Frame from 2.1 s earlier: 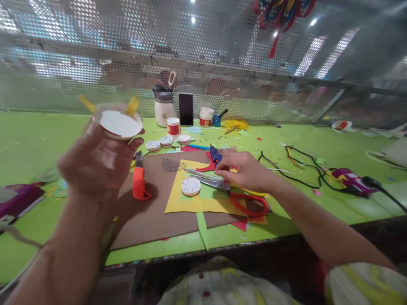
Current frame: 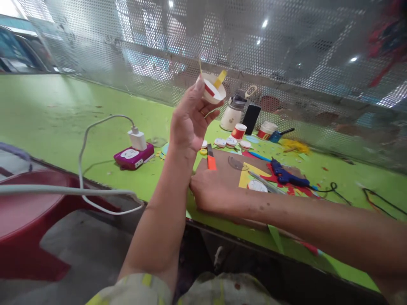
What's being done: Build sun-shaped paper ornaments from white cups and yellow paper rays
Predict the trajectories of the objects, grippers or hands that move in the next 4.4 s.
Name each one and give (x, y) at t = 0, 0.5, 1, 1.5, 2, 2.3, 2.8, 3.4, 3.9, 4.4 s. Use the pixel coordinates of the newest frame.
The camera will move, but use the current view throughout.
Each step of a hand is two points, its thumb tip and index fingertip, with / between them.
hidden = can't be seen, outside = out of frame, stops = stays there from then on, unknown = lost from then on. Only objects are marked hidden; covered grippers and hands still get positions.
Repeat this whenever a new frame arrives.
white paper cup base with red stripe and yellow rays: (212, 89) (212, 90) (254, 118) (282, 154) (286, 153) (289, 163) (290, 156) (290, 153) (295, 161) (298, 162)
small yellow paper strip: hidden hidden (261, 153) (311, 158) (294, 169) (294, 175) (297, 162) (302, 158) (291, 163) (287, 167)
left hand: (199, 81)/(210, 85) (202, 84)/(210, 86) (247, 111)/(254, 111) (275, 148)/(286, 146) (278, 148)/(284, 142) (286, 158)/(290, 152) (293, 154)/(287, 143) (294, 154)/(287, 144) (303, 163)/(294, 151) (306, 165)/(297, 152)
right hand: (195, 196)/(192, 197) (199, 181)/(201, 184) (267, 149)/(266, 152) (319, 167)/(320, 163) (303, 179)/(300, 177) (301, 181)/(296, 181) (300, 163)/(291, 169) (311, 160)/(303, 168) (296, 164)/(299, 175) (289, 167)/(297, 177)

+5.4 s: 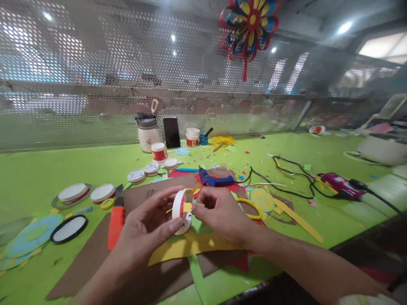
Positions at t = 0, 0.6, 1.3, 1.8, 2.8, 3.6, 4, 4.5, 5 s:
white paper cup base with red stripe and yellow rays: (183, 209) (175, 200) (179, 206) (180, 208) (145, 187) (71, 172) (93, 170) (137, 180) (150, 188)
blue hot glue gun: (212, 179) (212, 179) (212, 179) (212, 179) (212, 179) (204, 189) (203, 188) (207, 182) (213, 166)
small yellow paper strip: (188, 207) (192, 195) (194, 194) (195, 195) (164, 177) (93, 158) (111, 160) (150, 171) (164, 180)
left hand: (186, 215)/(186, 190) (179, 207)/(172, 187) (186, 218)/(178, 192) (188, 220)/(180, 193) (143, 196)/(144, 176) (61, 177)/(67, 165) (90, 181)/(86, 161) (122, 183)/(130, 168) (138, 193)/(149, 176)
right hand: (191, 209)/(201, 213) (206, 178)/(204, 196) (187, 203)/(193, 204) (191, 205)/(194, 206) (205, 181)/(207, 190) (217, 191)/(215, 192) (216, 188)/(212, 187) (219, 188)/(209, 182) (219, 176)/(213, 172)

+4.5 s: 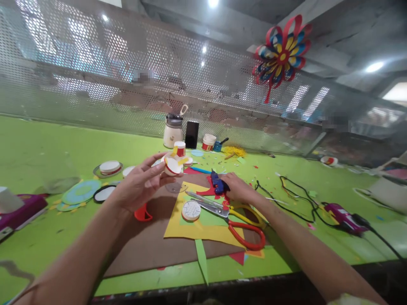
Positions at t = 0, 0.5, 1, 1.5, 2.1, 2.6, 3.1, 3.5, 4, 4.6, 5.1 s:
white paper cup base with red stripe and yellow rays: (174, 164) (182, 173) (184, 174) (182, 173) (183, 178) (176, 167) (153, 153) (118, 143) (87, 138) (86, 142) (87, 142)
blue hot glue gun: (218, 183) (227, 170) (230, 161) (229, 166) (231, 195) (236, 192) (224, 179) (226, 186) (234, 186) stops
small yellow paper strip: (184, 160) (193, 169) (196, 170) (194, 168) (198, 174) (189, 161) (162, 149) (128, 138) (97, 134) (94, 138) (95, 138)
large brown foam sheet: (162, 222) (162, 222) (162, 222) (162, 222) (162, 222) (162, 222) (162, 222) (162, 222) (162, 222) (162, 210) (162, 208)
left hand: (165, 164)/(170, 155) (175, 173)/(182, 163) (179, 175)/(184, 164) (176, 173)/(182, 162) (178, 186)/(182, 166) (168, 169)/(172, 157) (150, 151)/(153, 147) (113, 140)/(117, 139) (73, 137)/(87, 135) (77, 138)/(83, 139) (78, 139)/(88, 137)
right hand: (227, 191)/(219, 183) (230, 179)/(225, 175) (229, 171)/(225, 168) (230, 176)/(224, 174) (232, 204)/(222, 195) (233, 199)/(224, 185) (229, 184)/(223, 175) (223, 190)/(218, 181) (128, 276)/(107, 266) (140, 237)/(129, 239) (129, 242)/(132, 243)

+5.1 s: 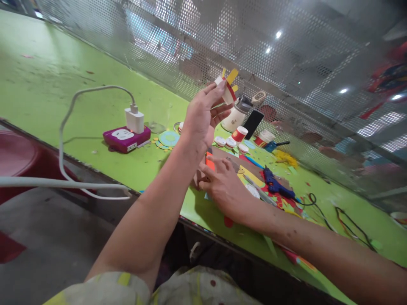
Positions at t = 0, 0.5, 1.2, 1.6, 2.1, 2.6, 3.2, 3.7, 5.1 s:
white paper cup base with red stripe and yellow rays: (226, 90) (227, 94) (237, 98) (278, 133) (281, 148) (282, 147) (279, 149) (276, 152) (267, 151)
blue hot glue gun: (276, 186) (276, 186) (276, 186) (276, 186) (276, 186) (276, 186) (276, 186) hidden (260, 176)
small yellow paper strip: (235, 88) (236, 93) (249, 96) (293, 132) (294, 150) (292, 150) (289, 151) (285, 154) (277, 154)
small yellow paper strip: hidden hidden (226, 165) (286, 148) (292, 151) (293, 151) (289, 155) (288, 156) (278, 159)
large brown foam sheet: (229, 174) (230, 176) (225, 186) stops
left hand: (225, 84)/(226, 85) (227, 87)/(227, 90) (237, 92)/(237, 95) (274, 125)/(280, 126) (278, 141)/(280, 135) (278, 142)/(282, 136) (276, 142)/(280, 136) (276, 148)/(273, 139) (266, 142)/(267, 145)
right hand: (204, 187)/(202, 189) (204, 188)/(202, 194) (232, 166)/(228, 165) (293, 150)/(286, 146) (298, 152)/(290, 150) (300, 152)/(290, 156) (291, 158)/(285, 159) (291, 165)/(287, 166) (279, 184)/(273, 173)

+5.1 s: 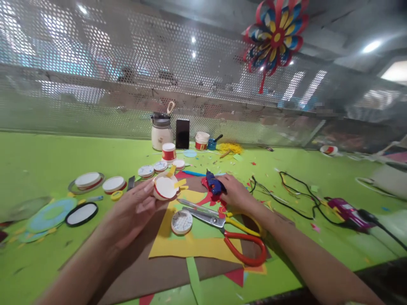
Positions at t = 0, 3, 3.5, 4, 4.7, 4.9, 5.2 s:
white paper cup base with red stripe and yellow rays: (166, 186) hidden (163, 184) (162, 183) (167, 193) (170, 197) (170, 201)
blue hot glue gun: (214, 184) (218, 175) (220, 176) (230, 173) (230, 207) (220, 220) (219, 230)
small yellow paper strip: (181, 182) hidden (177, 179) (177, 178) (184, 190) (189, 193) (191, 199)
right hand: (222, 192)/(215, 182) (212, 187)/(215, 184) (213, 189)/(217, 185) (217, 183)/(221, 184) (227, 226)/(217, 218) (219, 231)/(208, 227) (215, 241)/(210, 241)

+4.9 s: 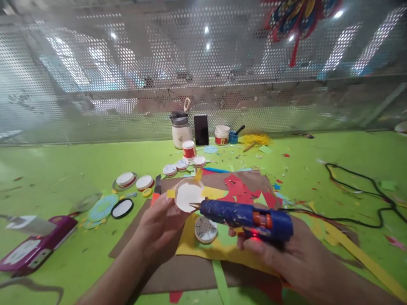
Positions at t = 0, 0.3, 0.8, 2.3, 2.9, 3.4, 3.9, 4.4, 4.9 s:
white paper cup base with red stripe and yellow rays: (189, 196) (188, 201) (190, 205) (191, 209) (192, 210) (190, 211) (184, 202) (187, 194) (186, 196)
blue hot glue gun: (246, 220) (244, 229) (241, 230) (243, 229) (245, 230) (243, 225) (271, 215) (240, 174) (236, 183)
small yellow paper strip: (208, 192) (210, 199) (213, 204) (214, 211) (214, 210) (213, 210) (209, 202) (207, 193) (203, 195)
left hand: (175, 196)/(185, 176) (173, 203)/(188, 181) (171, 207)/(190, 186) (169, 210)/(191, 191) (171, 211)/(192, 192) (169, 211)/(189, 191) (166, 205)/(187, 184) (172, 189)/(181, 184) (171, 193)/(179, 184)
right hand: (243, 242)/(230, 233) (239, 253)/(233, 249) (239, 255)/(232, 248) (241, 244)/(238, 253) (244, 245)/(234, 233) (243, 243)/(259, 267) (260, 232)/(257, 234) (247, 182)/(239, 172) (245, 191)/(237, 173)

